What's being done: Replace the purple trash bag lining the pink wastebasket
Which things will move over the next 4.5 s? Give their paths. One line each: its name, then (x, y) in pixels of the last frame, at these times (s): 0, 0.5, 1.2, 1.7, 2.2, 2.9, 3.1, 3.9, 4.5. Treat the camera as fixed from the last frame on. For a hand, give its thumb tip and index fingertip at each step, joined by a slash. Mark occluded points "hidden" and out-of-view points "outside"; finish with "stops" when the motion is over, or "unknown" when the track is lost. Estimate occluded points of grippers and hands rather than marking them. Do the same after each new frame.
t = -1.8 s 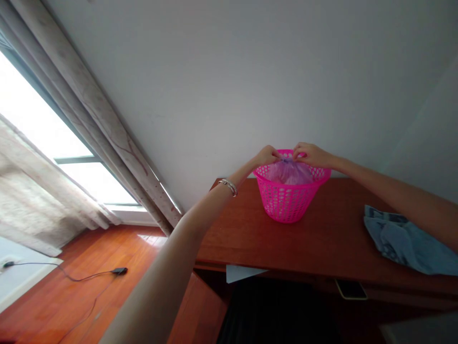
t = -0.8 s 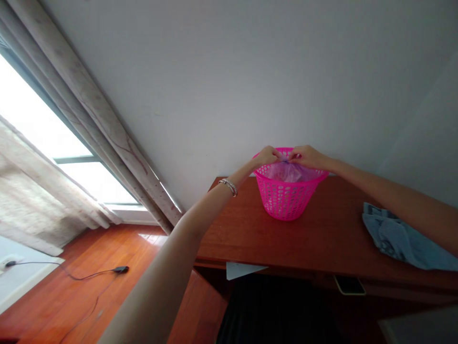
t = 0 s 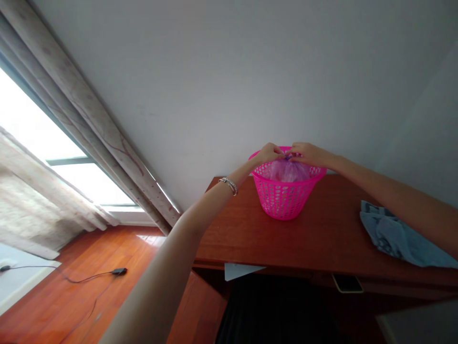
translucent purple trash bag: (286, 170) (282, 169) (283, 170) (285, 168) (287, 168) (285, 167) (285, 166) (284, 160) (286, 162)
left hand: (286, 156)/(282, 160) (266, 153)/(266, 155) (277, 158)/(279, 160) (271, 154)/(269, 159) (286, 154)/(282, 158) (272, 155)/(269, 159) (268, 155)/(268, 157) (243, 145)/(241, 137) (279, 168)/(284, 157)
right hand: (289, 160)/(287, 160) (298, 158)/(298, 160) (284, 163)/(284, 161) (293, 158)/(292, 160) (295, 154)/(295, 155) (298, 153)/(296, 154) (304, 152)/(303, 153) (333, 143)/(330, 143) (318, 151)/(314, 152)

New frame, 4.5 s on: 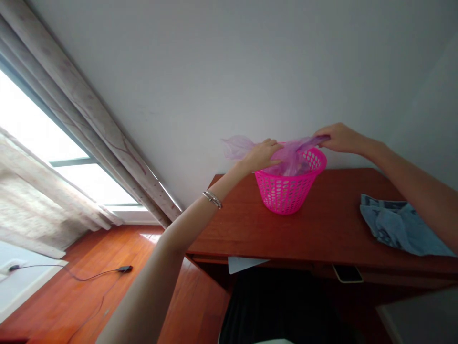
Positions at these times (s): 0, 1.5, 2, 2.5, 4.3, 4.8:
translucent purple trash bag: (286, 157) (279, 175) (284, 179) (282, 178) (286, 182) (287, 184)
left hand: (280, 162)/(284, 151) (258, 193)/(262, 198) (252, 200)/(255, 202) (246, 193)/(235, 173) (252, 182)/(252, 182) (245, 183)/(249, 186)
right hand: (318, 145)/(314, 146) (312, 199)/(300, 197) (335, 196)/(334, 199) (330, 189)/(327, 172) (309, 178)/(312, 180) (324, 182)/(319, 188)

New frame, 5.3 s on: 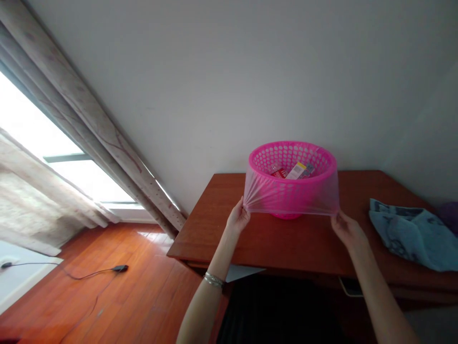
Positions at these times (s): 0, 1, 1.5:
left hand: (245, 200)/(246, 198) (259, 208)/(262, 209) (262, 220)/(261, 218)
right hand: (337, 214)/(339, 205) (326, 215)/(325, 214) (328, 228)/(326, 223)

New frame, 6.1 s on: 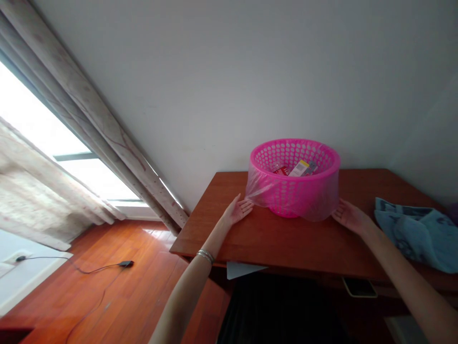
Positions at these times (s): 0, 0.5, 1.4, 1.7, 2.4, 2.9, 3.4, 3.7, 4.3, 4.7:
translucent purple trash bag: (293, 187) (294, 189) (293, 188) (293, 188) (293, 187) (295, 188) (295, 182) (295, 178) (295, 167) (295, 168)
left hand: (241, 195)/(248, 198) (245, 201)/(247, 200) (243, 203)/(243, 203) (243, 203)/(243, 203) (242, 203)/(243, 201) (245, 201)/(255, 199) (257, 201)/(277, 191) (258, 194)/(275, 178) (249, 168)/(260, 157) (238, 184)/(235, 178)
right hand: (338, 204)/(337, 200) (337, 208)/(338, 205) (339, 209)/(341, 206) (339, 209)/(340, 206) (339, 209)/(340, 206) (348, 205)/(337, 202) (345, 201)/(341, 190) (350, 193)/(343, 180) (375, 169)/(354, 160) (370, 187)/(370, 174)

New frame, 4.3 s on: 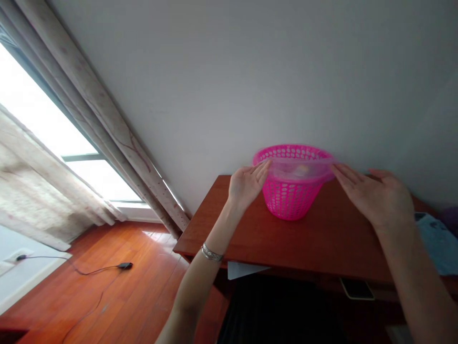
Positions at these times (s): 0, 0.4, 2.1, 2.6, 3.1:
left hand: (252, 171)/(262, 161) (241, 185)/(238, 180) (237, 169)/(239, 174) (242, 174)/(248, 173) (236, 164)/(244, 163)
right hand: (367, 173)/(348, 165) (364, 190)/(365, 178) unknown

